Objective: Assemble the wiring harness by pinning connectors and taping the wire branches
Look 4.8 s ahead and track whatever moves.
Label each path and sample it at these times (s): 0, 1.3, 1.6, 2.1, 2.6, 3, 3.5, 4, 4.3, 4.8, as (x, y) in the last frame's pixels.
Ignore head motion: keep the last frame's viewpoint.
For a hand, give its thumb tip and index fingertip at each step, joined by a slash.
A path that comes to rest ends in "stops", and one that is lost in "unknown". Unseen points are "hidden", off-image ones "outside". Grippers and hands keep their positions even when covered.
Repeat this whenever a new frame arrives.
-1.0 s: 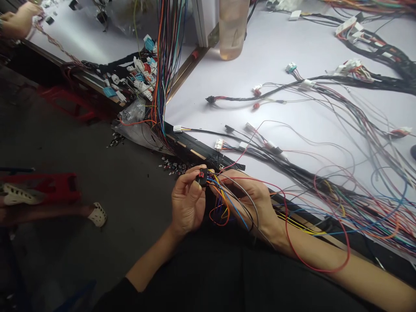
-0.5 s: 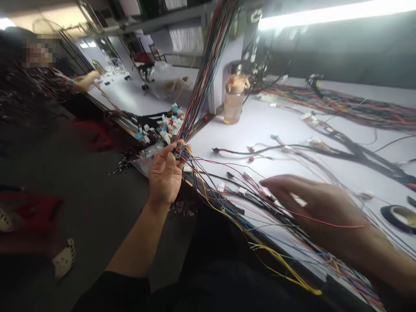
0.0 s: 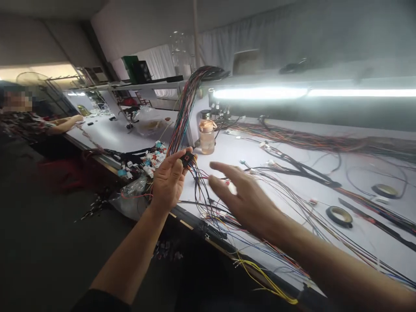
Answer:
multicolored wire bundle with black connector: (198, 176) (203, 207) (197, 211) (193, 222) (196, 215) (207, 216) (204, 215) (201, 218) stops
black-taped branched wiring harness: (260, 169) (260, 169) (260, 169) (260, 169) (260, 169) (260, 169) (231, 157) (233, 162) (235, 163) (236, 165)
left hand: (181, 164)/(183, 153) (198, 196)/(203, 197) (199, 209)/(206, 207) (185, 208)/(193, 205) (183, 196)/(188, 194) (198, 182)/(197, 172) (199, 177)/(200, 174) (198, 177)/(200, 176) stops
right hand: (212, 184)/(208, 172) (202, 219)/(200, 232) (188, 221)/(192, 233) (195, 241)/(197, 254) (201, 237)/(205, 249) (210, 229)/(211, 243) (211, 227)/(210, 242) (209, 228)/(210, 246) stops

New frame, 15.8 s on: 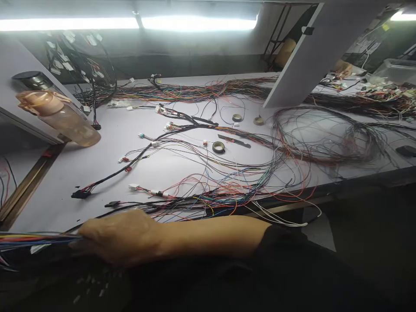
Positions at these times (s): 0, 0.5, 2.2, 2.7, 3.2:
multicolored wire bundle with black connector: (58, 237) (108, 207) (175, 199) (199, 195) (204, 196)
right hand: (63, 257)/(83, 245) (166, 206)/(175, 204) (181, 200)/(185, 197) (239, 211)/(229, 193) (289, 196)/(281, 190)

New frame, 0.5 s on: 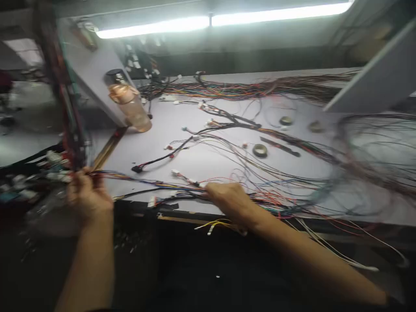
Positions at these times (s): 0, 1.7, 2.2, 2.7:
multicolored wire bundle with black connector: (156, 183) (210, 191) (239, 192) (242, 195)
left hand: (86, 170)/(87, 169) (198, 196)/(212, 187) unknown
right hand: (203, 195)/(210, 196) (216, 193)/(219, 191) (282, 220)/(270, 199) (355, 222)/(342, 212)

